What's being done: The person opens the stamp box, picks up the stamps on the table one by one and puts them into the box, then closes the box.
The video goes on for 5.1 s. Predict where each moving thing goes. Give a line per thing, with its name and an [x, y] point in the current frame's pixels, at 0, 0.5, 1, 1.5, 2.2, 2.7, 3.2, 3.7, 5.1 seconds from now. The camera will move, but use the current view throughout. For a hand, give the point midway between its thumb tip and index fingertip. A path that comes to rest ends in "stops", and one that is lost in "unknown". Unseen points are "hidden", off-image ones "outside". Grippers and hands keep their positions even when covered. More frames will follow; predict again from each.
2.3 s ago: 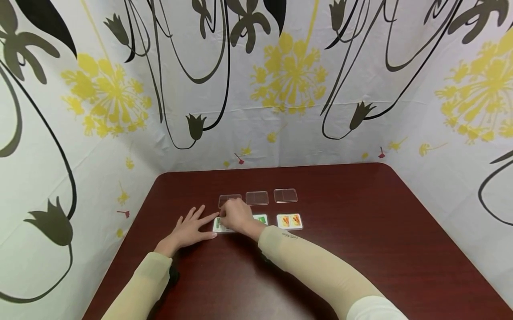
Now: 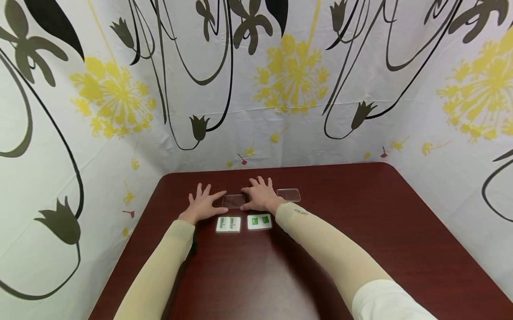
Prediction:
clear plastic box lid: [233, 202] [233, 202] [234, 202] [234, 202] [231, 202] [230, 209] [229, 217] [229, 224] [228, 225]
left hand: [230, 200] [232, 201] [233, 202] [233, 202] [230, 202] [227, 210] [227, 217] [228, 223] [228, 225]
right hand: [245, 199] [245, 201] [245, 201] [245, 201] [244, 202] [243, 210] [243, 218] [242, 223] [242, 229]

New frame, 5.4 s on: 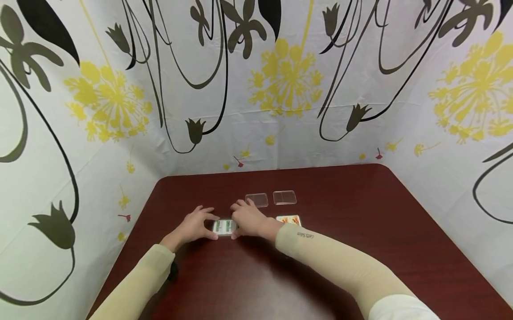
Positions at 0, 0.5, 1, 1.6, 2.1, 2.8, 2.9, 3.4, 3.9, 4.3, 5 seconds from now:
right hand: [238, 232] [239, 232] [238, 230] [242, 216] [254, 206] [266, 198] [266, 198] [266, 197] [267, 199] stops

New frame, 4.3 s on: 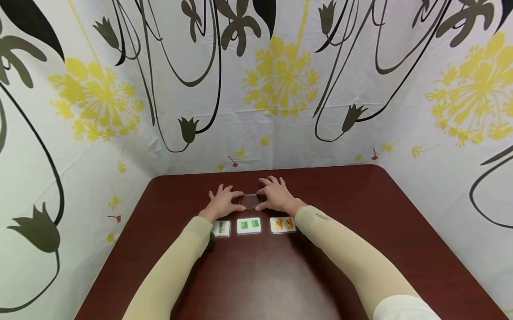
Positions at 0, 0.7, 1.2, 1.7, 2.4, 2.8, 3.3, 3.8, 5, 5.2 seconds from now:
clear plastic box lid: [250, 201] [249, 201] [250, 202] [250, 205] [250, 218] [249, 223] stops
left hand: [249, 201] [248, 201] [248, 202] [248, 205] [247, 219] [247, 224] stops

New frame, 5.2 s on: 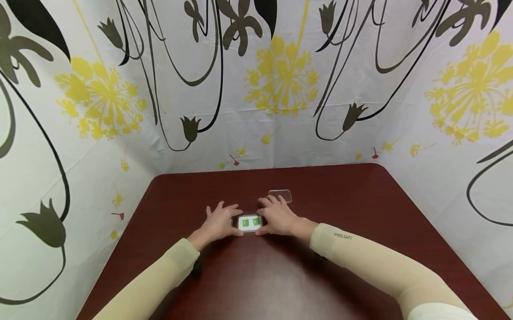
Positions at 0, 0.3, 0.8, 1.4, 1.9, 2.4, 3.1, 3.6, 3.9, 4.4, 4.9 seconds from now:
left hand: [248, 222] [252, 214] [263, 204] [271, 195] [273, 193] [276, 194] stops
right hand: [261, 224] [262, 217] [273, 209] [288, 198] [300, 195] [298, 194] [296, 195] stops

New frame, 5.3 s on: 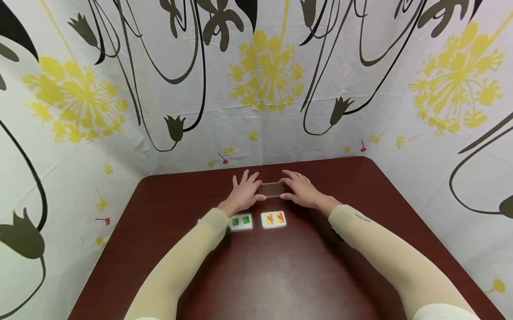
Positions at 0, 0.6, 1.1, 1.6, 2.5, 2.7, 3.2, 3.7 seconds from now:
clear plastic box lid: [272, 189] [272, 196] [273, 204] [273, 212] [274, 219] stops
left hand: [269, 191] [269, 198] [269, 208] [270, 213] [272, 219] stops
right hand: [284, 189] [285, 196] [286, 205] [286, 211] [287, 218] stops

